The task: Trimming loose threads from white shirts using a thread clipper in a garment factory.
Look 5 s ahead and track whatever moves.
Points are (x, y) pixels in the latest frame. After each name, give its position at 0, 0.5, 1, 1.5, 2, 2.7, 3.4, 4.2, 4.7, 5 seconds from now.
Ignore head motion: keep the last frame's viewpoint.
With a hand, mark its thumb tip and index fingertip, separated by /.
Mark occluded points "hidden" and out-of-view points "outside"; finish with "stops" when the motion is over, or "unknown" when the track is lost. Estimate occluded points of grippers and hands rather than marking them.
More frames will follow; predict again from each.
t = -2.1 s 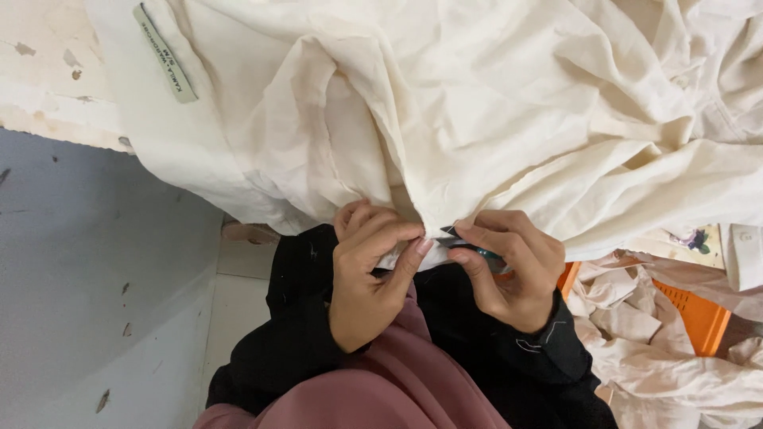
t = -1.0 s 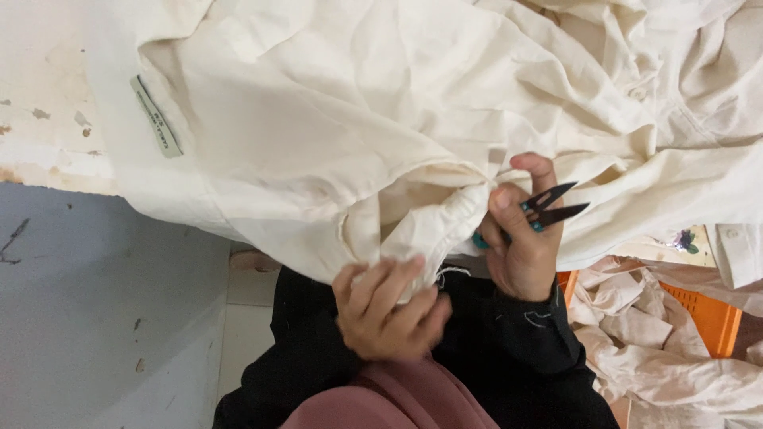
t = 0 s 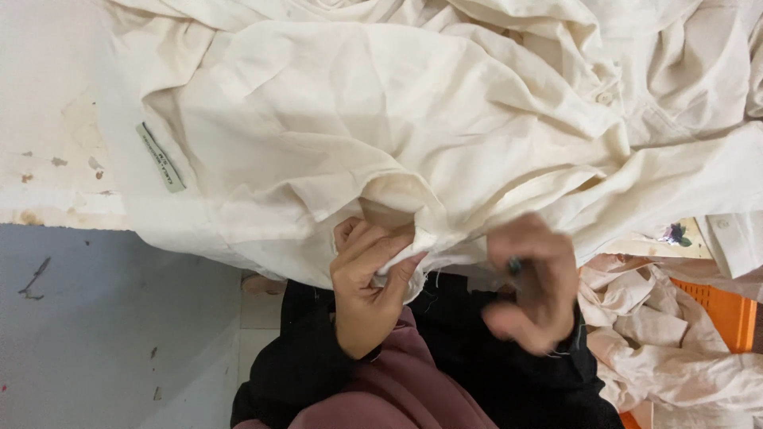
white button-up shirt: (381, 149) (382, 151) (386, 152) (394, 157) (402, 161) (385, 155) (376, 158) (373, 159) (372, 159) (380, 152)
black and teal thread clipper: (520, 272) (497, 269) (493, 291) (472, 252) (587, 295) (476, 285) (503, 288) (558, 193) (554, 207) (548, 207)
left hand: (422, 251)/(427, 245) (422, 254)/(427, 246) (422, 254)/(429, 239) (426, 256)/(437, 246) (428, 243)/(442, 239) (414, 231)/(429, 236) (444, 260)/(454, 238) (306, 218)/(323, 245) (397, 210)/(391, 199) (395, 215)/(396, 213)
right hand: (501, 309)/(504, 270) (465, 274)/(487, 244) (481, 336)/(477, 276) (452, 264)/(467, 245) (515, 291)/(506, 273) (437, 289)/(455, 255) (439, 289)/(469, 237) (526, 173)/(518, 173) (529, 188)/(516, 191) (524, 188)/(509, 196)

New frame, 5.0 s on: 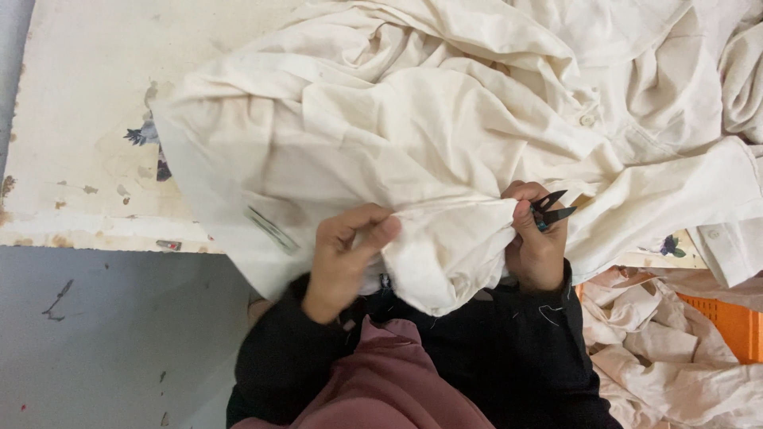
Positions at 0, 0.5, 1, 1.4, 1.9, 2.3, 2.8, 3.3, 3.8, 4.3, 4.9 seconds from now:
white button-up shirt: (387, 167) (416, 166) (413, 163) (420, 171) (388, 159) (382, 162) (383, 167) (385, 161) (392, 181) (398, 184) (392, 192)
black and teal thread clipper: (545, 213) (613, 224) (604, 227) (665, 328) (600, 236) (601, 239) (593, 240) (617, 244) (628, 226) (648, 212) (535, 197)
left hand: (403, 223)/(403, 221) (150, 183)/(155, 150) (395, 223)/(372, 165) (359, 212)/(344, 200) (349, 208)/(345, 212) (378, 237)/(360, 229) (385, 227)/(385, 235) (365, 237)/(328, 217) (306, 278)/(288, 249) (239, 203)/(172, 184) (206, 202)/(181, 228)
right hand: (522, 196)/(509, 205) (590, 201)/(600, 175) (607, 227)/(595, 187) (649, 318)/(619, 285) (577, 228)/(577, 204) (599, 241)/(579, 210) (595, 240)/(576, 214) (618, 249)/(601, 223) (600, 196)/(607, 166) (631, 208)/(630, 176) (519, 201)/(525, 168)

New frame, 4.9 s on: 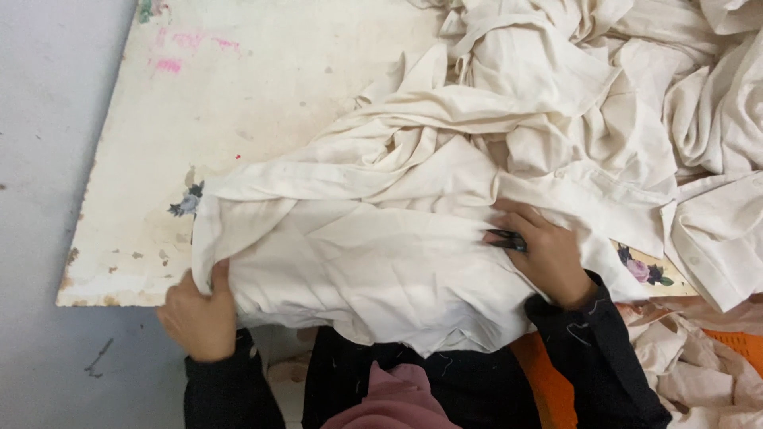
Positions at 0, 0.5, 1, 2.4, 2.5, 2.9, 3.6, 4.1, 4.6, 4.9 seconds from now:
white button-up shirt: (381, 244) (454, 252) (528, 97) (458, 137) (453, 141) (443, 164) (443, 196) (453, 187) (470, 196) (449, 195)
black and teal thread clipper: (507, 240) outside hidden (374, 200) (384, 206) (446, 253) (457, 154) (549, 131) (532, 151) (497, 145)
left hand: (226, 264)/(205, 287) (149, 48)/(201, 67) outside (375, 122)/(362, 123) (336, 90)/(333, 90) (312, 70)/(332, 58) (322, 68)/(336, 75) (321, 79)/(308, 96) (457, 128)/(460, 142) (416, 121)/(410, 140)
right hand: (495, 245)/(494, 216) outside outside (380, 174)/(365, 172) (389, 183)/(374, 179) (452, 246)/(421, 225) (437, 163)/(436, 140) (522, 105)/(522, 111) (504, 126)/(502, 132) (471, 134)/(470, 126)

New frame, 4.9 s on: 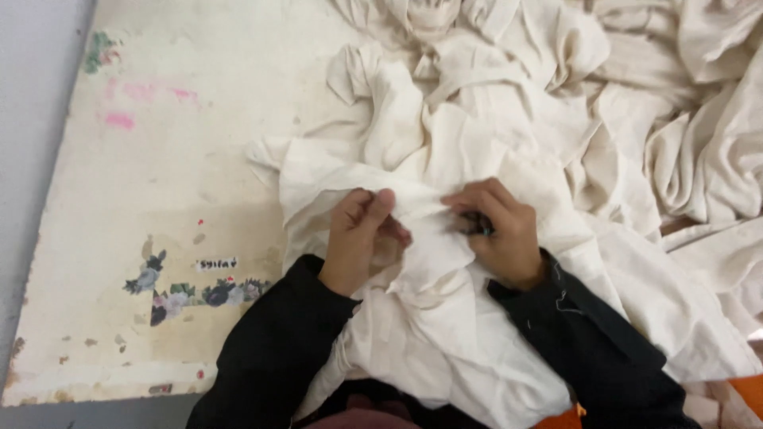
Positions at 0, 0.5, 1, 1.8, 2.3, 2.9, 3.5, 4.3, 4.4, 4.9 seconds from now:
black and teal thread clipper: (477, 223) (463, 235) (481, 230) (448, 252) (453, 242) (472, 231) (483, 239) (459, 273) (467, 287) (439, 233)
left hand: (391, 192)/(385, 211) (410, 216)/(407, 203) (414, 221)/(417, 234) (417, 220)/(409, 236) (427, 231)/(416, 248) (347, 197)/(294, 160) (423, 230)/(423, 230) (406, 222)/(408, 243) (405, 220)/(407, 240) (401, 214)/(405, 235)
right hand: (450, 208)/(448, 203) (428, 224)/(429, 217) (445, 217)/(448, 206) (445, 232)/(427, 239) (458, 233)/(440, 235) (440, 227)/(431, 221) (442, 227)/(441, 205) (429, 250)/(434, 252) (429, 271)/(436, 263) (427, 239)/(431, 220)

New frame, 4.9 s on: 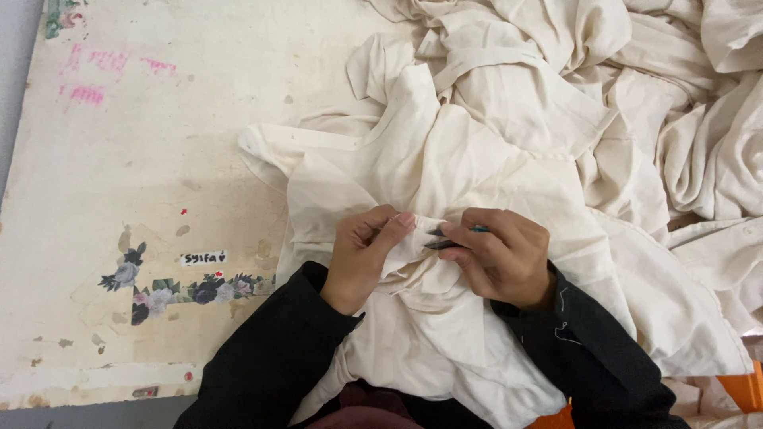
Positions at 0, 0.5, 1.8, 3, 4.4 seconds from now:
white button-up shirt: (429, 274) (431, 273) (431, 278) (407, 307) (451, 339)
black and teal thread clipper: (453, 237) (485, 241) (587, 189) (732, 311) hidden
left hand: (410, 213)/(413, 236) (412, 219)/(413, 239) (206, 184)/(239, 186) (240, 349)/(242, 350) (301, 275)/(301, 242)
right hand: (440, 243)/(445, 222) (460, 247)/(473, 217) (559, 153)/(559, 143) (692, 268)/(702, 275) unknown

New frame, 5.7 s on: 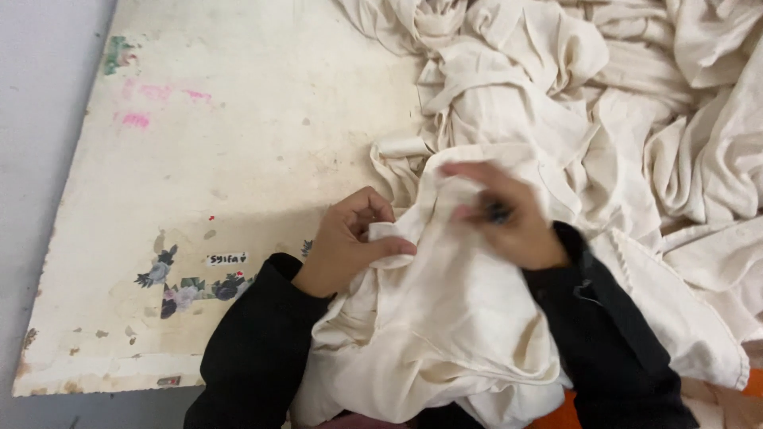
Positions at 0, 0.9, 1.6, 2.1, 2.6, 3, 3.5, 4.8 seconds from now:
white button-up shirt: (447, 298) (435, 298) (430, 298) (433, 304) (436, 306) (435, 307) (437, 279) (474, 305)
black and teal thread clipper: (494, 212) (510, 239) (458, 212) (434, 249) (460, 237) (473, 222) (582, 162) (546, 177)
left hand: (412, 246)/(389, 220) (348, 238)/(362, 260) (387, 255)/(395, 267) (390, 248)/(392, 261) (406, 249)/(400, 254) (378, 215)/(359, 263) (368, 110)/(384, 127) (478, 191)/(478, 209)
right hand: (449, 208)/(446, 166) (496, 207)/(493, 212) (447, 232)/(454, 191) (421, 265)/(423, 237) (436, 248)/(446, 215) (433, 226)/(434, 193) (518, 177)/(520, 160) (507, 229)/(496, 112)

